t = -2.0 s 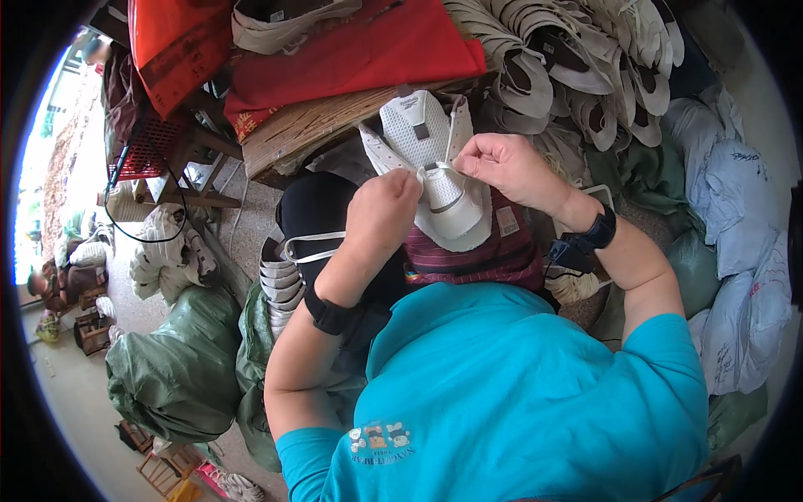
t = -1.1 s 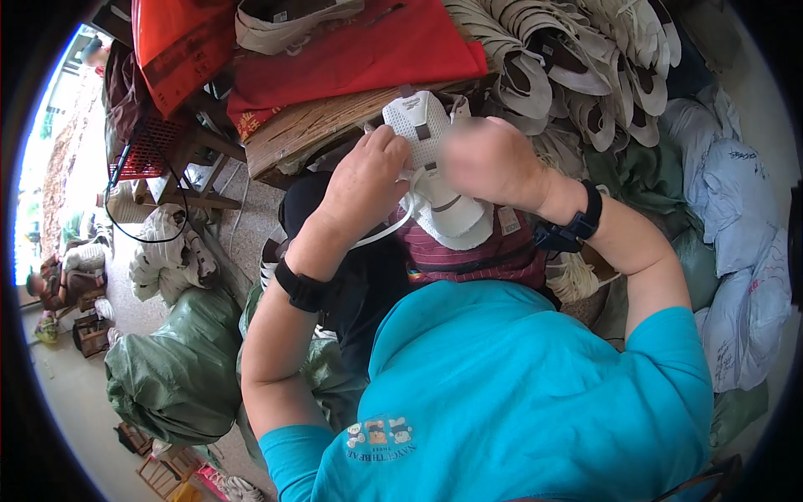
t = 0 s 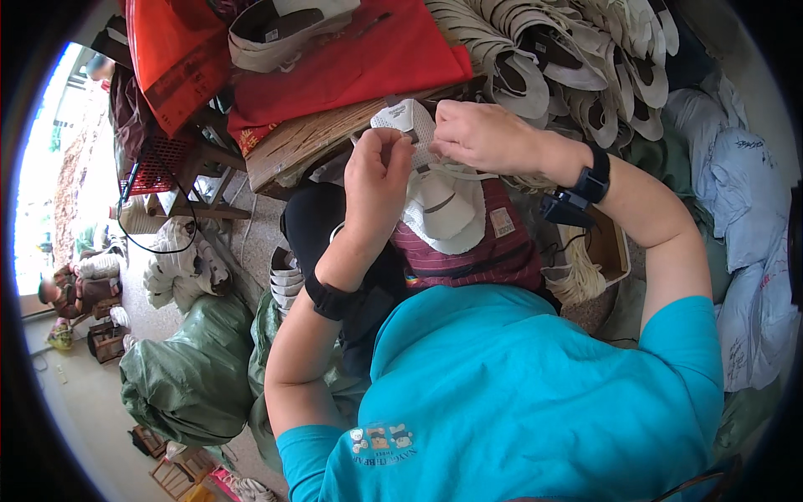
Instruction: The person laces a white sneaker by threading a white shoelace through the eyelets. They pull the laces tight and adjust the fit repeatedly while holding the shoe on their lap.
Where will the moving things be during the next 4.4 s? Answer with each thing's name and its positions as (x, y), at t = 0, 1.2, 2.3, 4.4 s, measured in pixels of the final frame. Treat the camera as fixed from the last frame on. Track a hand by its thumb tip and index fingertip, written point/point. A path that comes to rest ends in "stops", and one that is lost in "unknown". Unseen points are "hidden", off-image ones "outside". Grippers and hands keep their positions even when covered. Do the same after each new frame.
white sneaker upper: (433, 179) (428, 182) (404, 191) (431, 179)
white shoelace: (433, 168) (412, 164) (385, 177) (430, 161)
left hand: (404, 140)/(402, 144) (396, 145)/(394, 141) (181, 115)/(267, 89) (187, 248)/(191, 241)
right hand: (443, 159)/(447, 144) (409, 150)/(402, 140) (445, 119)/(438, 106) (645, 125)/(639, 120)

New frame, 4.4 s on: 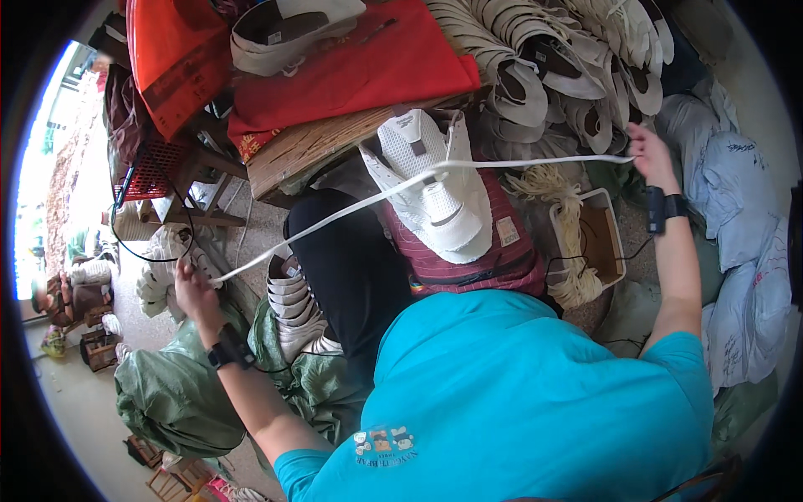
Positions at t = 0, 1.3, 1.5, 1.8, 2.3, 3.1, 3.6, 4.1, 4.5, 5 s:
white shoelace: (430, 171) (422, 175) (425, 176) (423, 175) (425, 175) (424, 186) (423, 163) stops
left hand: (179, 265)/(183, 257) (392, 192)/(398, 205) (401, 190)/(393, 197) (387, 187)/(384, 164) (397, 175)/(386, 178) (377, 100)/(415, 117) (210, 176)/(210, 172) (148, 239)/(152, 234) (202, 205)/(211, 197) (238, 188)/(247, 179)
right hand: (634, 127)/(629, 123) (449, 161)/(464, 170) (461, 160)/(463, 150) (458, 161)/(448, 141) (432, 160)/(450, 151) (396, 37)/(381, 76) (496, 36)/(492, 46) (620, 28)/(611, 33) (482, 118)/(480, 110) (448, 142)/(449, 140)

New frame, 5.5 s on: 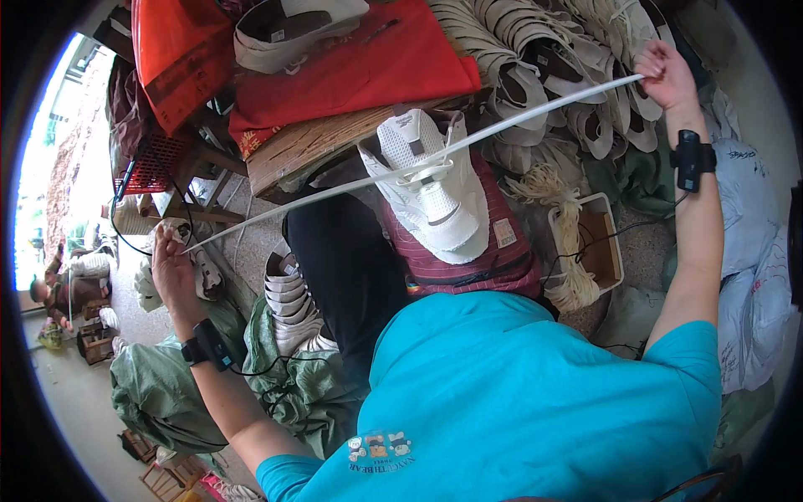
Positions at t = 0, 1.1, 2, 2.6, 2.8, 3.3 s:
left hand: (159, 236)/(159, 224) (399, 188)/(397, 178) (391, 196)/(394, 184) (394, 186)/(392, 180) (398, 188)/(398, 183) (402, 197)/(404, 191)
right hand: (651, 37)/(652, 47) (446, 165)/(439, 150) (441, 155)/(439, 149) (449, 135)/(449, 145) (449, 133)/(447, 142) (436, 145)/(443, 155)

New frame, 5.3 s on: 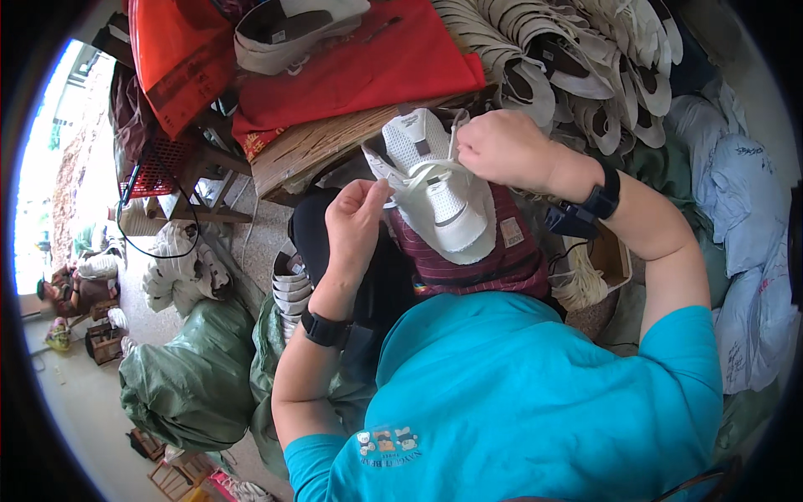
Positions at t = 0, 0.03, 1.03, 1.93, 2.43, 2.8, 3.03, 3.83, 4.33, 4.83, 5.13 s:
white shoelace: (428, 168) (428, 169) (430, 169) (423, 169) (428, 170) (427, 171) (428, 171) (428, 169) (415, 173) (400, 186) (423, 173)
left hand: (381, 182)/(389, 193) (383, 181)/(391, 193) (392, 177)/(383, 164) (368, 135)/(374, 145) (410, 161)/(404, 152) (407, 162)/(400, 150) (409, 162)/(400, 150) (411, 159)/(401, 152) (379, 158)/(374, 153) (377, 168)/(381, 159) (398, 171)/(393, 164)
right hand: (468, 152)/(474, 156) (467, 153)/(473, 154) (462, 156)/(468, 144) (444, 133)/(439, 127) (443, 145)/(437, 138) (439, 141)/(438, 133) (433, 146)/(432, 139) (426, 135)/(423, 123) (412, 146)/(407, 138) (334, 159)/(331, 156) (423, 275)/(420, 273)

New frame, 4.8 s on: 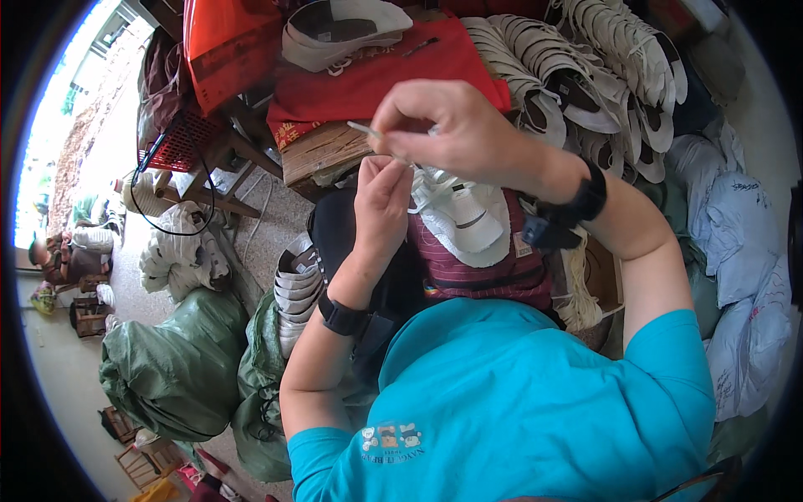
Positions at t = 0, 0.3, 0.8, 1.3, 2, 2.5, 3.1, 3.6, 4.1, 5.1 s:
white sneaker upper: (454, 197) (461, 182) (467, 185) (468, 201) (463, 196) (465, 196) (461, 195) stops
white shoelace: (434, 186) (454, 178) (463, 176) (452, 206) (455, 177) (457, 177) (451, 168) stops
left hand: (409, 170)/(413, 162) (427, 176)/(423, 168) (425, 172)/(422, 169) (435, 167)/(433, 162) (428, 162)/(425, 156) (433, 171)/(420, 176) (375, 188)/(372, 176) (427, 187)/(410, 193) (420, 175)/(409, 181) (387, 180)/(385, 177)
right hand: (388, 148)/(385, 145) (449, 267)/(446, 265) (455, 278)/(456, 274) (464, 184)/(466, 184) (477, 137)/(480, 133) (484, 106)/(476, 113) (511, 133)/(506, 122) (474, 145)/(473, 137) (525, 112)/(524, 118) (489, 145)/(488, 149)

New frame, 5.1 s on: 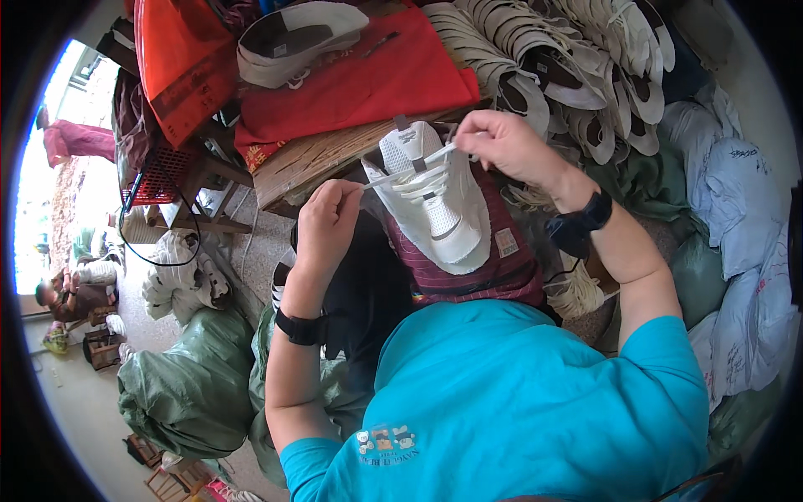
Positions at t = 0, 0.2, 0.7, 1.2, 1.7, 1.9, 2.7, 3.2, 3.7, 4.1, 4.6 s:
left hand: (358, 192)/(356, 188) (321, 196)/(323, 189) (251, 225)/(254, 214) (311, 184)/(313, 168) (380, 187)/(381, 190) (380, 190)/(379, 192) (376, 185)/(364, 195) (372, 184)/(369, 164) (382, 178)/(378, 173) (368, 74)/(382, 73) (349, 113)/(365, 115)
right hand: (459, 143)/(459, 146) (485, 149)/(481, 150) (551, 122)/(542, 118) (487, 136)/(482, 129) (467, 153)/(469, 157) (467, 156)/(471, 157) (465, 152)/(462, 153) (454, 146)/(447, 135) (451, 153)/(457, 141) (386, 71)/(387, 87) (374, 87)/(372, 105)

